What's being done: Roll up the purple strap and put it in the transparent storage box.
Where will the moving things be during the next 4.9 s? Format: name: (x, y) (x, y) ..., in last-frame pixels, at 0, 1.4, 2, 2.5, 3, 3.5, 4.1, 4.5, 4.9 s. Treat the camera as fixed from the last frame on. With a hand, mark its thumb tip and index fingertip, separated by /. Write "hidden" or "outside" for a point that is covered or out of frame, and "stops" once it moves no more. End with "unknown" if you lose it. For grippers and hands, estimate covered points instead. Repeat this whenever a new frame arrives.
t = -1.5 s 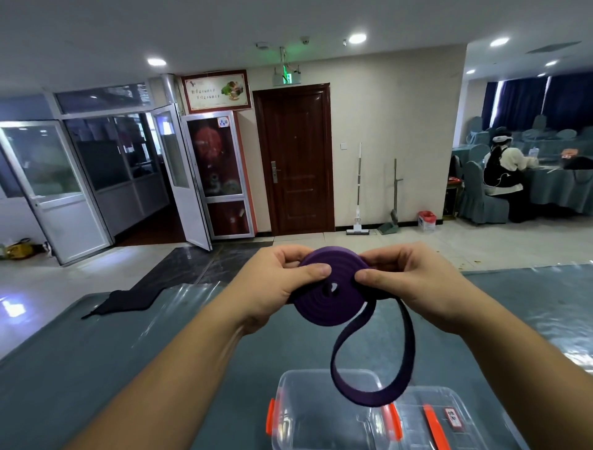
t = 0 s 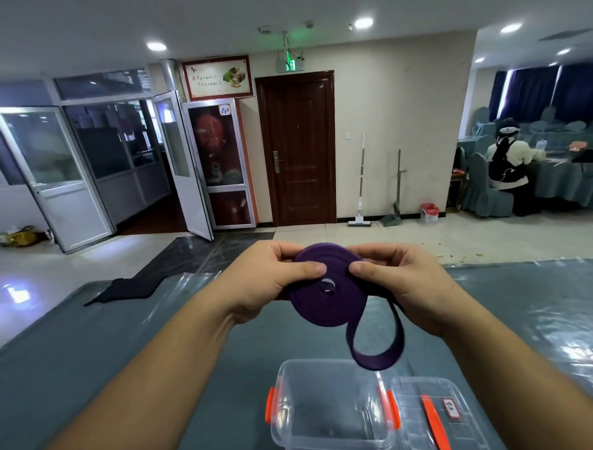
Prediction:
purple strap: (329, 287) (331, 284) (328, 282) (332, 275) (345, 296) (346, 384) (331, 408) (331, 410) (333, 426)
left hand: (326, 270)/(329, 259) (330, 280)/(325, 239) (326, 269)/(324, 240) (324, 262)/(315, 240) (336, 283)/(322, 264) (338, 344)/(338, 349) (323, 382)/(324, 377) (324, 388)/(324, 383) (326, 418)/(321, 406)
right hand: (353, 269)/(339, 249) (361, 260)/(353, 244) (357, 258)/(355, 248) (371, 267)/(362, 252) (373, 299)/(374, 280) (369, 375)/(363, 355) (345, 396)/(337, 380) (344, 399)/(339, 387) (345, 415)/(341, 407)

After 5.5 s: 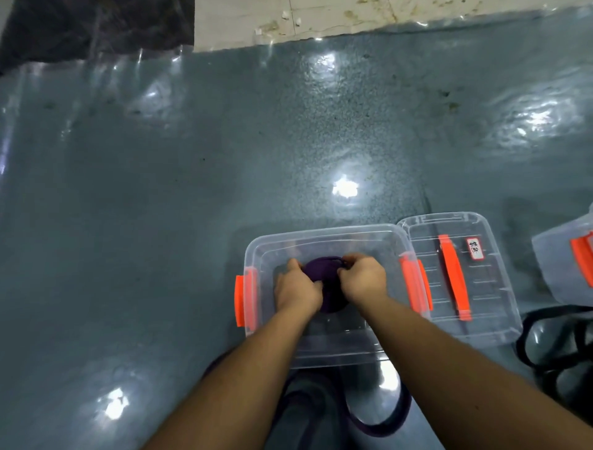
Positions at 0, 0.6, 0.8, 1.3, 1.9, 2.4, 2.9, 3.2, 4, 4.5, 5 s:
purple strap: (328, 281) (328, 281) (328, 282) (334, 301) stops
purple strap: (324, 397) (324, 397) (324, 397) (324, 397) (324, 397) (303, 417) outside outside hidden hidden hidden
left hand: (318, 282)/(304, 270) (317, 281)/(298, 267) (317, 283)/(291, 270) (321, 309)/(313, 294) outside outside outside unknown
right hand: (343, 269)/(340, 261) (343, 271)/(346, 270) (345, 284)/(346, 278) (365, 305)/(356, 295) outside/(368, 446) outside outside unknown

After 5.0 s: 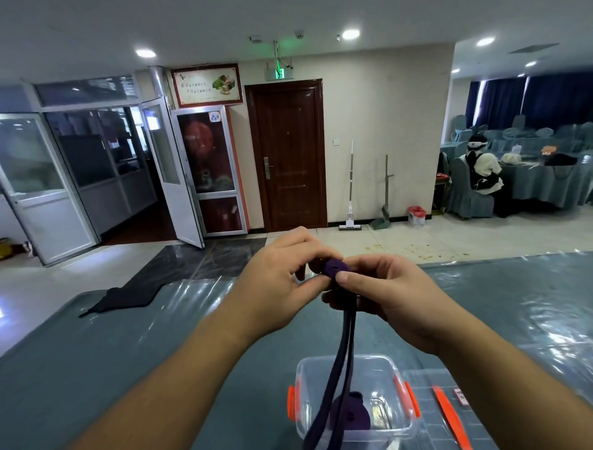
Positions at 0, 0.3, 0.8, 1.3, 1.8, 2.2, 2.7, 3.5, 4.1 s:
purple strap: (344, 314) (349, 306) (349, 297) (349, 304) (348, 287) (346, 289) (346, 275) (344, 287) (341, 283)
left hand: (328, 274)/(341, 255) (328, 277)/(336, 259) (326, 277)/(327, 257) (336, 290)/(324, 276) (340, 275)/(332, 261) (346, 297)/(336, 282) (341, 281)/(335, 272) (342, 291)/(341, 268) (336, 285)/(334, 265)
right hand: (337, 277)/(325, 272) (336, 274)/(324, 270) (335, 277)/(333, 269) (339, 290)/(337, 273) (347, 277)/(343, 256) (348, 292)/(339, 273) (350, 280)/(348, 256) (350, 293)/(337, 272) (350, 287)/(344, 267)

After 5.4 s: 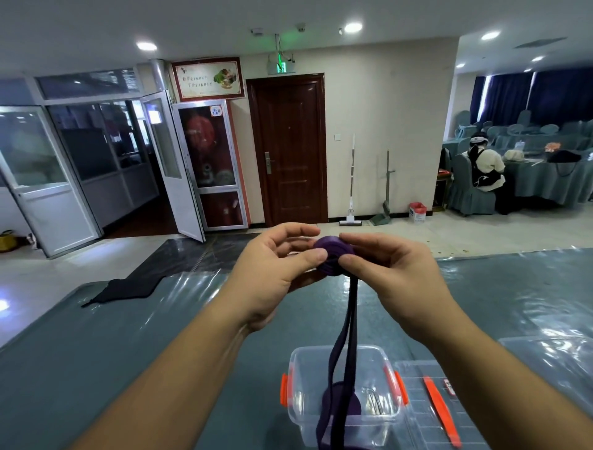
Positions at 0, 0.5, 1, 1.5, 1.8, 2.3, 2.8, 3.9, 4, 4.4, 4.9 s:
purple strap: (334, 257) (333, 253) (337, 254) (337, 258) (339, 271) (339, 258) (342, 268) (342, 258) (345, 266) (346, 256) (345, 256)
left hand: (322, 256)/(319, 234) (325, 252)/(330, 244) (325, 253)/(332, 243) (327, 256)/(334, 245) (334, 260)/(341, 251) (331, 256)/(333, 243) (334, 265)/(338, 252) (330, 253)/(335, 244) (336, 264)/(338, 254) (335, 251)/(339, 242) (334, 253)/(338, 244)
right hand: (344, 262)/(340, 234) (349, 254)/(343, 228) (354, 258)/(347, 227) (355, 259)/(347, 231) (350, 266)/(342, 243) (350, 260)/(344, 229) (352, 268)/(342, 237) (359, 257)/(353, 227) (358, 262)/(347, 237) (363, 254)/(355, 222) (359, 251)/(350, 222)

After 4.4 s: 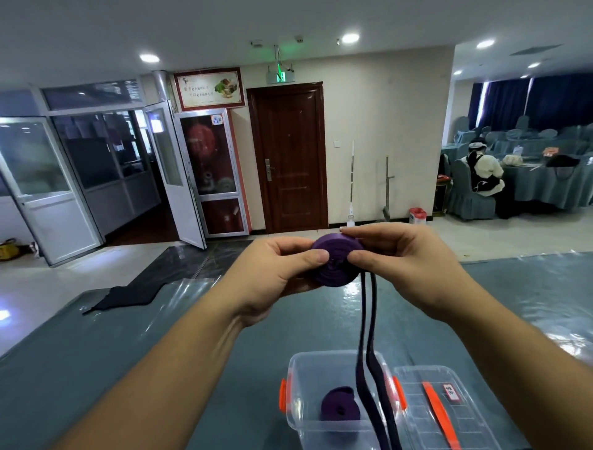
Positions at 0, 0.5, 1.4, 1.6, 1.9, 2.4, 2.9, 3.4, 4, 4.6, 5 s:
purple strap: (337, 261) (336, 260) (336, 257) (338, 274) (340, 263) (343, 270) (342, 280) (344, 275) (346, 263) (349, 285) (353, 276)
left hand: (326, 256)/(331, 248) (326, 258)/(330, 249) (327, 254)/(332, 241) (331, 265)/(333, 254) (329, 259)/(332, 250) (340, 269)/(341, 254) (341, 277)/(341, 259) (342, 274)/(342, 254) (342, 264)/(346, 243) (349, 289)/(348, 265) (353, 279)/(351, 258)
right hand: (352, 258)/(345, 228) (349, 256)/(340, 228) (354, 254)/(345, 226) (351, 266)/(337, 244) (356, 257)/(346, 231) (359, 262)/(348, 238) (358, 268)/(345, 246) (361, 266)/(351, 241) (377, 257)/(364, 228) (367, 271)/(357, 249) (376, 260)/(368, 236)

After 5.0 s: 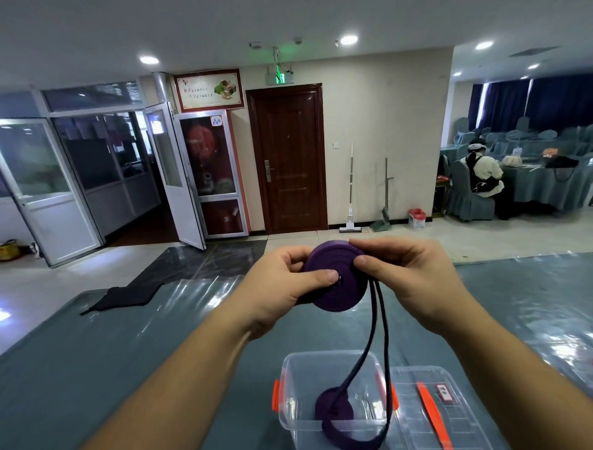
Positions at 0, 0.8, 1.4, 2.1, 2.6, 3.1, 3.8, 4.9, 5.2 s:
purple strap: (337, 276) (338, 268) (343, 283) (342, 271) (337, 256) (337, 255) (333, 261) (333, 264) (336, 255)
left hand: (337, 279)/(336, 259) (335, 270)/(334, 245) (337, 271)/(339, 262) (339, 262)/(342, 249) (330, 242)/(336, 232) (334, 246)/(334, 234) (333, 235)/(340, 232) (336, 256)/(336, 242) (330, 243)/(335, 231)
right hand: (359, 260)/(350, 237) (366, 260)/(355, 231) (360, 266)/(353, 244) (366, 259)/(354, 234) (360, 244)/(350, 218) (356, 239)/(346, 217) (359, 244)/(348, 224) (356, 245)/(343, 221) (363, 234)/(353, 213)

